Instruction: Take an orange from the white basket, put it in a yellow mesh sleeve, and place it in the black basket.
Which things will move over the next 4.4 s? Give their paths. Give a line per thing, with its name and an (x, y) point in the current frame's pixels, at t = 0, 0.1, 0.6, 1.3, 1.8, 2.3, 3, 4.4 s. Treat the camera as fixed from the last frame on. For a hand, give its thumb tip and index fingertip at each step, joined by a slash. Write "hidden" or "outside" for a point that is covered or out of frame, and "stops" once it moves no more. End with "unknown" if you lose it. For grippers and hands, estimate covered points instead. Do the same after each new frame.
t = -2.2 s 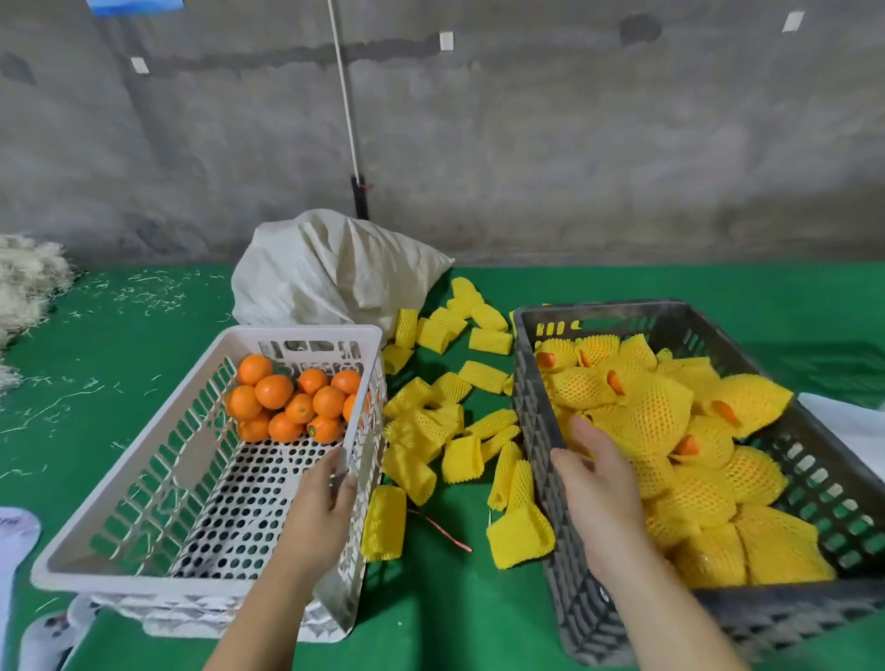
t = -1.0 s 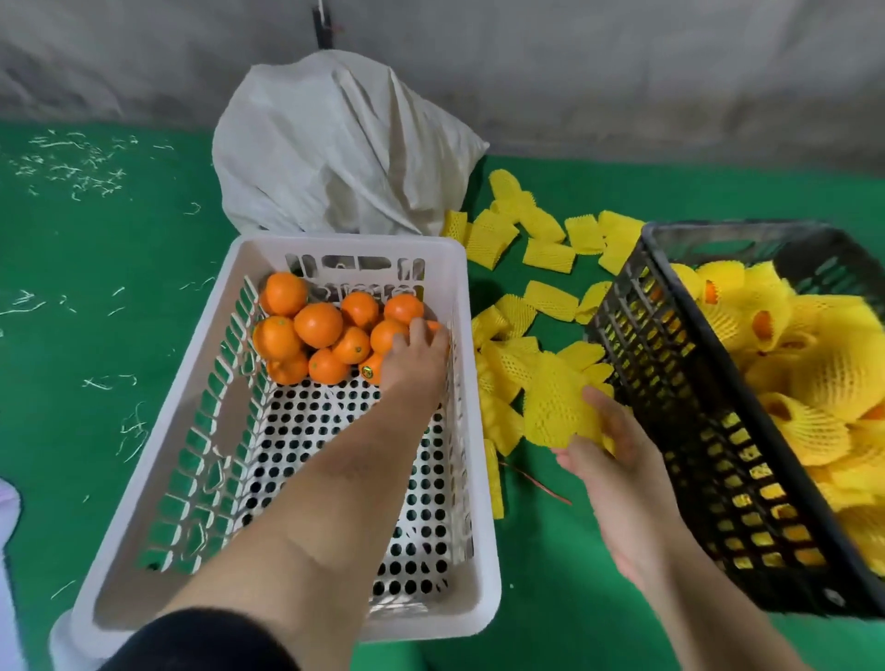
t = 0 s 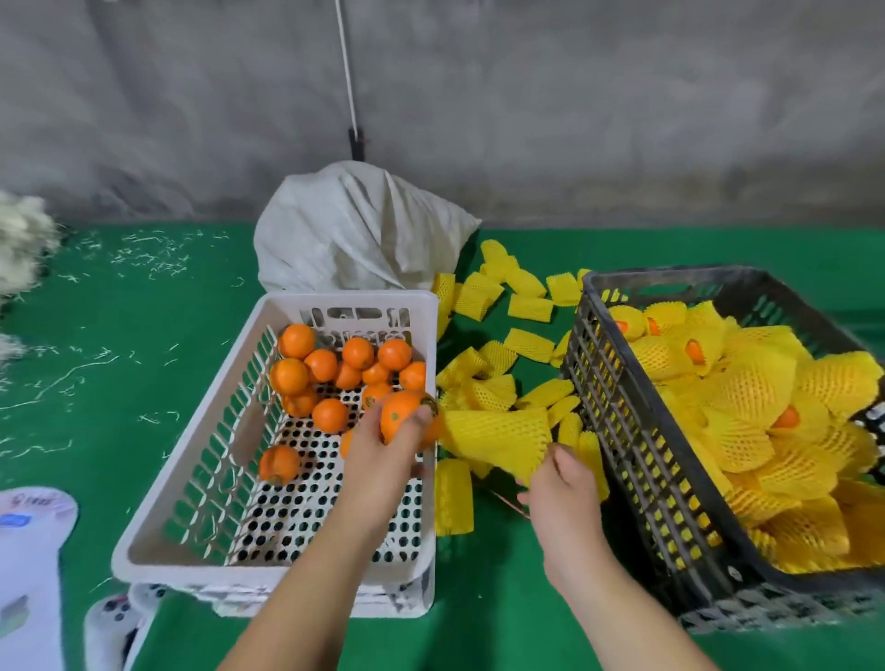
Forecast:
orange: (402, 416) (433, 431) (489, 511) (489, 469) (463, 460) (480, 441) (468, 449) (554, 458)
yellow mesh sleeve: (498, 439) (519, 431) (522, 440) (510, 431) (466, 426) (489, 432) (473, 441) (548, 458)
left hand: (425, 408)/(422, 400) (439, 423)/(446, 430) (499, 513)/(509, 476) (495, 454)/(482, 443) (457, 456)/(458, 428) (479, 465)/(470, 434) (489, 472)/(458, 436) (529, 522)/(521, 471)
right hand: (537, 447)/(514, 450) (540, 443)/(531, 429) (520, 464)/(551, 442) (528, 463)/(523, 453) (505, 490)/(495, 473) (495, 498)/(506, 478) (499, 492)/(505, 464) (534, 440)/(575, 418)

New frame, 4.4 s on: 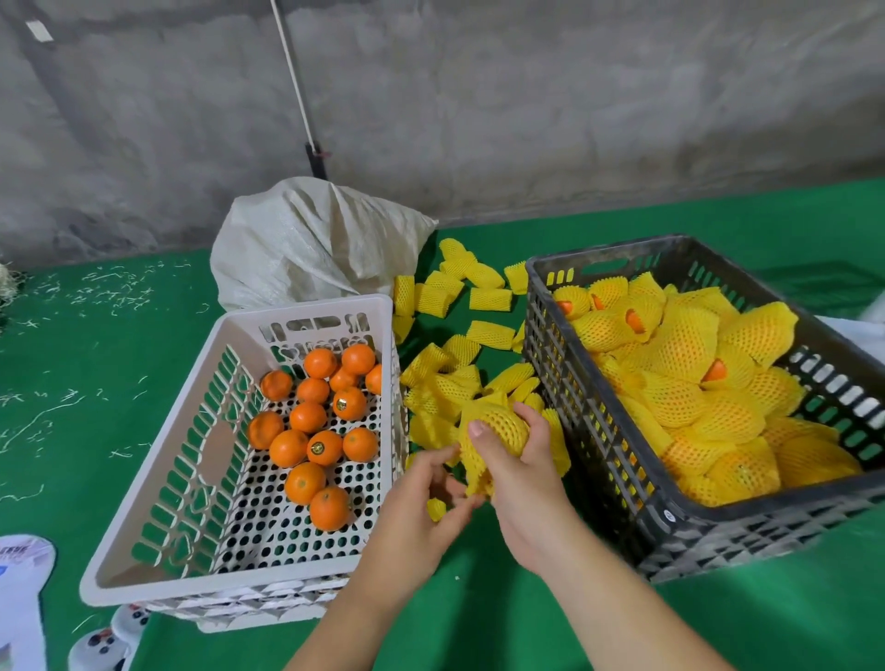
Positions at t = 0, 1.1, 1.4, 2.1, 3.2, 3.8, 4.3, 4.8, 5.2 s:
orange: (496, 433) (596, 344) stops
yellow mesh sleeve: (492, 434) (595, 342) stops
orange: (329, 508) (329, 508) (319, 502) (323, 424) (389, 439) (428, 457) (434, 447) (416, 428) (424, 428)
yellow mesh sleeve: (487, 413) (487, 413) (487, 413) (377, 416) (425, 413) (448, 416) (458, 395) (440, 398) (441, 392)
left hand: (479, 495)/(463, 448) (343, 512)/(344, 472) (325, 526)/(331, 486) (352, 406)/(345, 398) (380, 430)/(419, 419) (423, 439)/(451, 433) (449, 447)/(439, 423) (427, 443)/(404, 403) (439, 445)/(417, 406)
right hand: (471, 417)/(513, 394) (488, 437)/(485, 425) (482, 437)/(492, 426) (413, 437)/(406, 430) (443, 416)/(469, 406) (458, 430)/(451, 418) (464, 428)/(458, 410) (427, 448)/(425, 403) (445, 429)/(439, 408)

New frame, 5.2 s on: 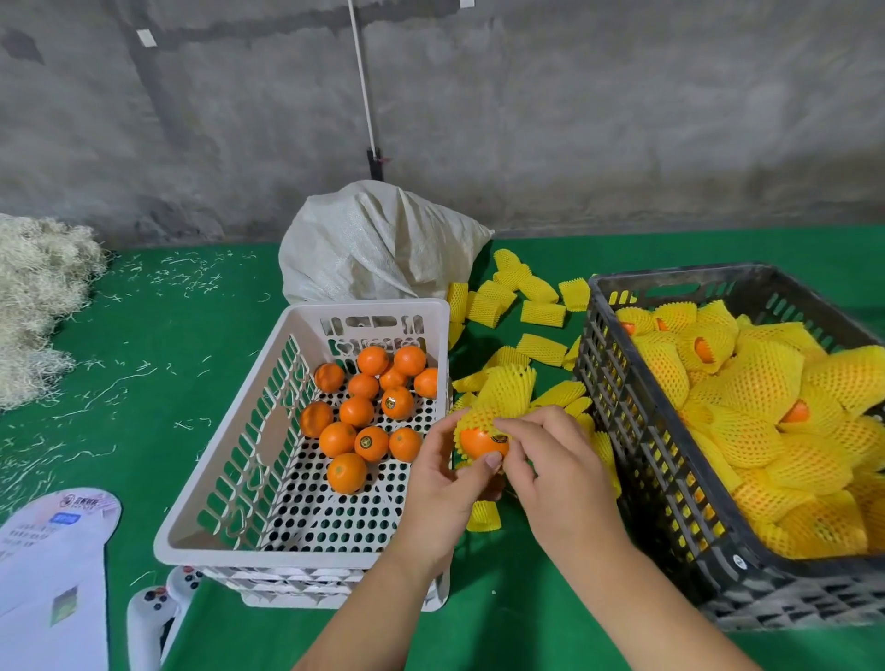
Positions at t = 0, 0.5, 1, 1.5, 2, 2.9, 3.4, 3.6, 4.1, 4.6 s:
orange: (483, 436) (480, 436) (487, 433) (472, 421) (501, 430) (710, 351) stops
yellow mesh sleeve: (499, 403) (481, 411) (489, 422) (472, 421) (499, 429) (709, 350) stops
orange: (413, 549) (413, 549) (413, 549) (413, 549) (413, 549) (413, 549) (413, 549) (409, 558) (405, 431) (468, 417)
yellow mesh sleeve: (606, 465) (606, 465) (606, 465) (606, 465) (606, 465) (606, 465) (606, 465) (606, 465) (591, 439) (600, 452)
left hand: (498, 456)/(478, 414) (498, 451)/(473, 405) (499, 454)/(471, 411) (477, 447)/(459, 422) (501, 477)/(473, 409) (468, 436)/(442, 400) (426, 485)/(419, 479) (415, 546)/(411, 544) (421, 441)/(393, 421) (489, 435)/(456, 402)
right hand: (507, 440)/(503, 418) (509, 451)/(508, 408) (493, 472)/(511, 428) (480, 470)/(481, 444) (486, 435)/(496, 407) (603, 415)/(604, 372) (552, 523)/(547, 461) (561, 526)/(554, 482) (573, 476)/(573, 447) (589, 482)/(590, 451)

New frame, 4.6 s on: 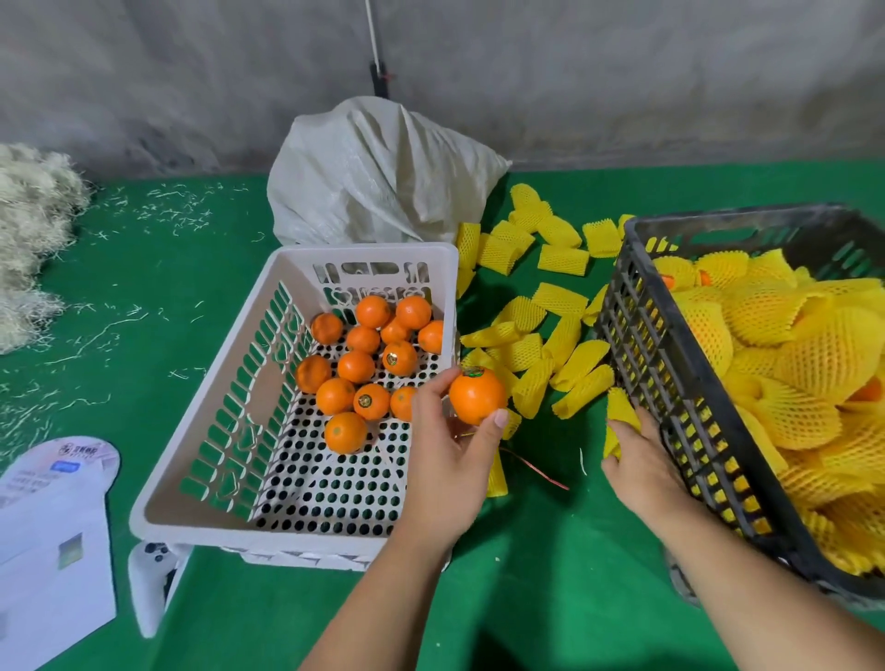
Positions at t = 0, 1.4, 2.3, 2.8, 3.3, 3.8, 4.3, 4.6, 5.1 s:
orange: (477, 396) (517, 431) (531, 453) (480, 403) (483, 401) (508, 411) (795, 310) (766, 346) hidden
yellow mesh sleeve: (621, 419) (545, 388) (549, 410) (492, 384) (486, 388) (510, 403) (797, 302) (766, 343) hidden
left hand: (501, 412)/(463, 372) (522, 439)/(523, 396) (537, 464)/(537, 408) (497, 434)/(477, 374) (488, 428)/(463, 380) (524, 444)/(499, 380) (542, 453)/(519, 381) (524, 434)/(521, 393) (397, 480)/(408, 418)
right hand: (607, 453)/(610, 419) (547, 402)/(549, 387) (540, 390)/(539, 380) (507, 444)/(504, 408) (506, 444)/(511, 386) (503, 430)/(544, 376) (709, 342)/(791, 289) (691, 374)/(726, 383) (482, 526)/(469, 499)

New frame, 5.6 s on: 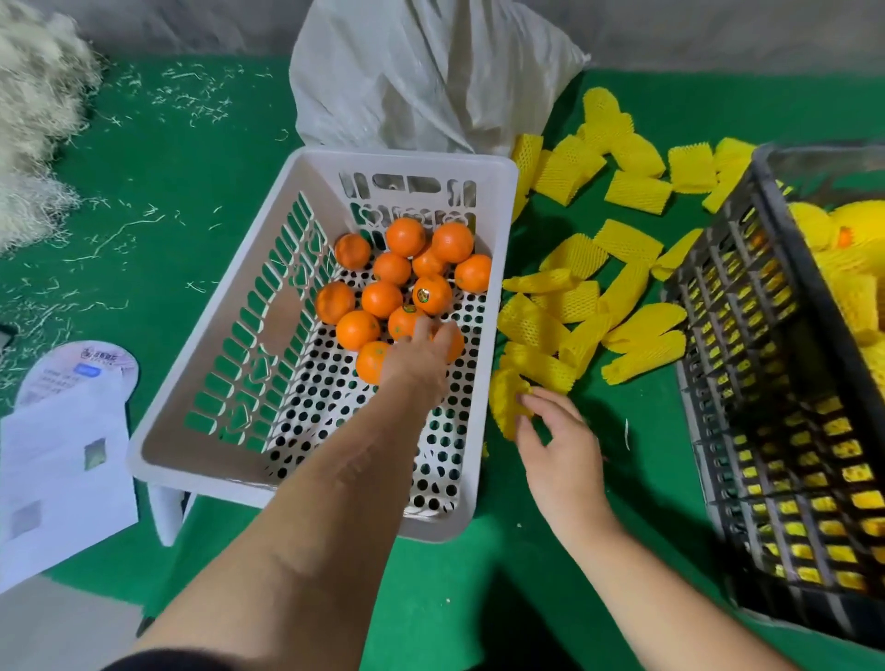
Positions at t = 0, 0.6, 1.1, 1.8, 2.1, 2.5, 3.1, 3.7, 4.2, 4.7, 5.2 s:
orange: (445, 342) (445, 305) (499, 470) (520, 455) (487, 407) (512, 416) (517, 409) (569, 417) (861, 220) (815, 224) (815, 224)
yellow mesh sleeve: (509, 401) (519, 399) (548, 404) (546, 383) (494, 367) (513, 368) (523, 390) (570, 411) (869, 211) (817, 220) (817, 220)
orange: (373, 362) (373, 362) (373, 362) (373, 362) (373, 362) (373, 362) (373, 362) (373, 362) (373, 362) (383, 351) (394, 337)
left hand: (429, 378)/(449, 317) (489, 309)/(455, 273) (525, 490)/(539, 425) (531, 448)/(496, 363) (498, 410)/(493, 358) (530, 447)/(516, 367) (523, 452)/(505, 360) (557, 477)/(536, 364) (518, 421)/(514, 368) (432, 325)/(436, 307) (378, 399)/(382, 333)
right hand: (522, 417)/(519, 395) (544, 383)/(547, 370) (563, 414)/(581, 384) (581, 444)/(567, 414) (508, 457)/(541, 383) (572, 410)/(566, 377) (543, 459)/(553, 382) (514, 434)/(612, 350) (765, 290)/(859, 244) (722, 349)/(734, 276) (524, 437)/(533, 399)

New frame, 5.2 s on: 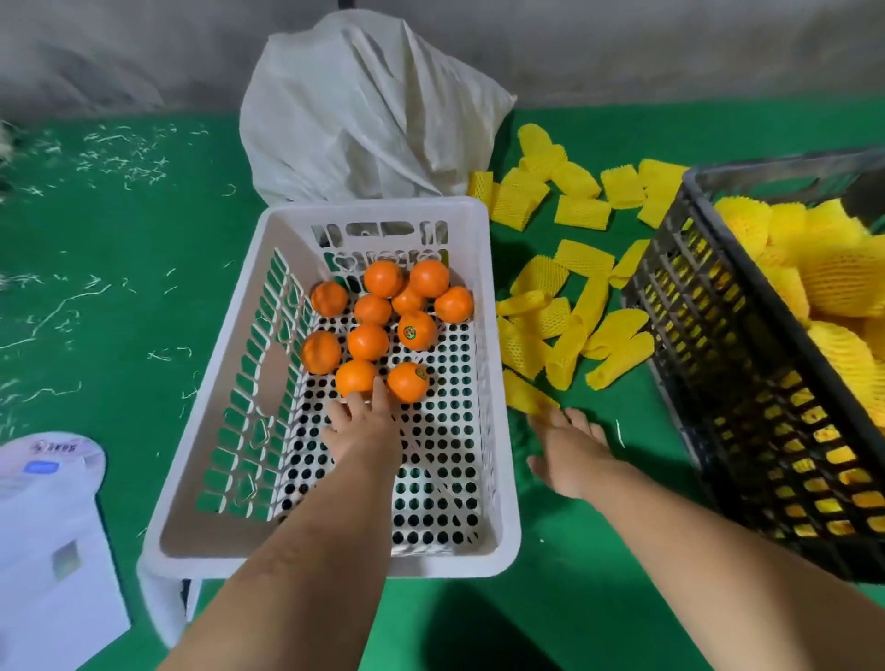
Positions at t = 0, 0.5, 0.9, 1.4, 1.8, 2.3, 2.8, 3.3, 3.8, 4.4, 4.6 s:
orange: (397, 384) (410, 363) (550, 414) (544, 465) (545, 433) (554, 440) (562, 450) (542, 425) (533, 419) (541, 418) (553, 422)
yellow mesh sleeve: (528, 397) (591, 415) (590, 393) (567, 388) (581, 385) (559, 390) (563, 415) (540, 406) (534, 409) (540, 411) (552, 416)
left hand: (381, 442)/(375, 375) (428, 352)/(405, 346) (538, 400)/(557, 401) (529, 454)/(549, 433) (549, 438)/(510, 391) (580, 480)/(540, 382) (585, 466)/(535, 395) (555, 457)/(488, 376) (548, 453)/(507, 377) (542, 449)/(504, 373) (545, 461)/(519, 376)
right hand: (530, 454)/(530, 416) (598, 423)/(594, 402) (607, 404)/(607, 355) (585, 414)/(587, 392) (594, 416)/(593, 409) (601, 423)/(587, 400) (620, 434)/(614, 392) (572, 451)/(595, 415) (554, 469)/(578, 395) (519, 441)/(570, 364) (570, 428)/(573, 364)

